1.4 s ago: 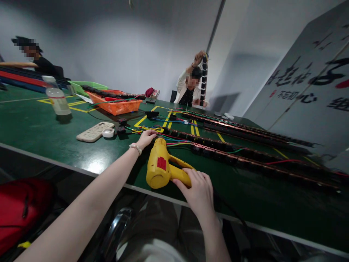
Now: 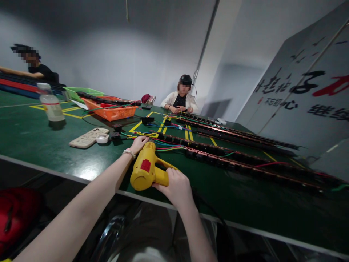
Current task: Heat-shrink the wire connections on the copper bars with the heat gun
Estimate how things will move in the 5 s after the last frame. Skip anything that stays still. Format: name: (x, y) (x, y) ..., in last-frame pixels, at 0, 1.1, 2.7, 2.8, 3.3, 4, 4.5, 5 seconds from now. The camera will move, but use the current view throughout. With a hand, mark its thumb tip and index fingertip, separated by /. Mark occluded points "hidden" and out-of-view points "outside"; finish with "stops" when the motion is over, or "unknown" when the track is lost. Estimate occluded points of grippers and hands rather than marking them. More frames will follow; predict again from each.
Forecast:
yellow heat gun: (148, 168) (176, 170) (147, 167) (149, 169) (177, 171) (164, 169) (147, 166) (157, 168)
right hand: (153, 184)/(166, 177) (182, 187)/(194, 184) (153, 185)/(167, 178) (155, 186)/(169, 179) (182, 188)/(194, 186) (167, 184)/(180, 183) (150, 182)/(164, 178) (163, 184)/(176, 181)

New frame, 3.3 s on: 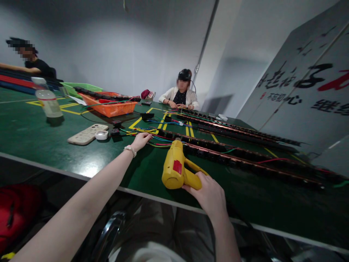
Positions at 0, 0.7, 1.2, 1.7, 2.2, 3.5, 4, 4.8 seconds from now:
yellow heat gun: (178, 167) (164, 166) (147, 163) (158, 165) (178, 168) (147, 162) (156, 166) (169, 166)
right hand: (183, 185)/(195, 182) (168, 180)/(181, 179) (151, 178)/(165, 174) (164, 181)/(177, 178) (183, 184)/(197, 184) (151, 177)/(165, 174) (161, 182)/(175, 178) (172, 182)/(186, 183)

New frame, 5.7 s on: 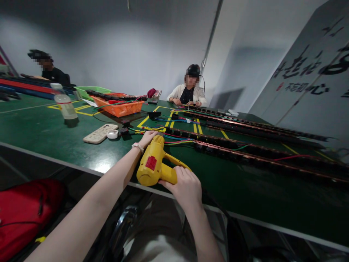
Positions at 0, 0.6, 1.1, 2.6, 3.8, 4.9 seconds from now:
yellow heat gun: (154, 164) (185, 166) (175, 165) (186, 167) (157, 165) (184, 167)
right hand: (159, 181)/(174, 176) (189, 183)/(204, 181) (180, 182)/(194, 182) (192, 183)/(206, 181) (163, 181)/(177, 178) (189, 185)/(204, 184)

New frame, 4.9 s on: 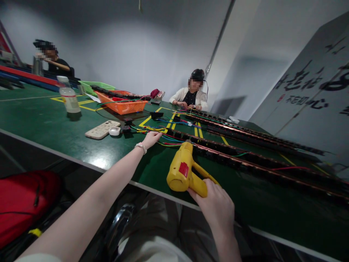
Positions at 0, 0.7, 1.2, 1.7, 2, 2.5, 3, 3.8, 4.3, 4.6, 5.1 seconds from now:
yellow heat gun: (184, 170) (155, 164) (159, 165) (182, 166) (187, 168) (175, 165) (157, 163) (182, 167) (198, 186) stops
long copper bar with colored wires: (260, 172) (260, 172) (260, 172) (260, 172) (260, 172) (260, 172) (260, 172) (260, 172) (260, 172) (260, 172) (274, 169)
left hand: (163, 133)/(158, 140) (163, 132)/(160, 139) (164, 133)/(159, 140) (162, 134)/(158, 140) (162, 134)/(158, 140) (162, 134)/(158, 141) (164, 134)/(160, 140) (162, 134)/(160, 141) (188, 135)/(186, 137) (212, 161)/(207, 149) (213, 155)/(215, 146)
right hand: (188, 187)/(203, 188) (159, 180)/(173, 179) (162, 181)/(178, 179) (186, 184)/(200, 183) (191, 184)/(205, 185) (178, 181)/(192, 182) (160, 179)/(176, 178) (186, 184)/(201, 183) (208, 203)/(219, 197) (208, 204)/(219, 199) (208, 204)/(218, 201)

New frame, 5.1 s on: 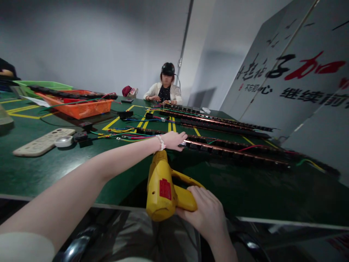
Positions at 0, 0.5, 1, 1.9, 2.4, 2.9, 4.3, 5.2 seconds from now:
yellow heat gun: (165, 189) (164, 187) (164, 188) (167, 187) (169, 187) (171, 187) (197, 190) (205, 189)
long copper bar with colored wires: (232, 154) (221, 142) (221, 120) (195, 129) (188, 135) stops
black plastic connector blocks: (83, 135) (83, 135) (83, 135) (83, 135) (84, 131) (91, 133) (128, 145) (126, 148)
left hand: (183, 148)/(185, 139) (186, 133)/(186, 118) (170, 106)/(168, 96) (159, 124)/(158, 122) (93, 132)/(89, 125) (99, 137)/(100, 133) (145, 145)/(148, 135) (152, 148)/(152, 144)

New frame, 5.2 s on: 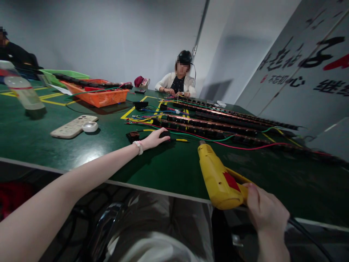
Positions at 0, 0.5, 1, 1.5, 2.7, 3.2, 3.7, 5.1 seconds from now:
yellow heat gun: (222, 180) (201, 174) (185, 171) (181, 172) (193, 169) (171, 169) (180, 171) (179, 167)
left hand: (169, 137)/(168, 135) (168, 136)/(168, 128) (166, 134)/(168, 130) (164, 134)/(167, 129) (166, 138)/(167, 129) (161, 137)/(167, 128) stops
right hand: (250, 186)/(243, 184) (228, 178)/(223, 179) (211, 175)/(207, 177) (208, 173)/(203, 175) (218, 177)/(217, 182) (195, 172)/(194, 179) (205, 172)/(202, 175) (203, 173)/(201, 180)

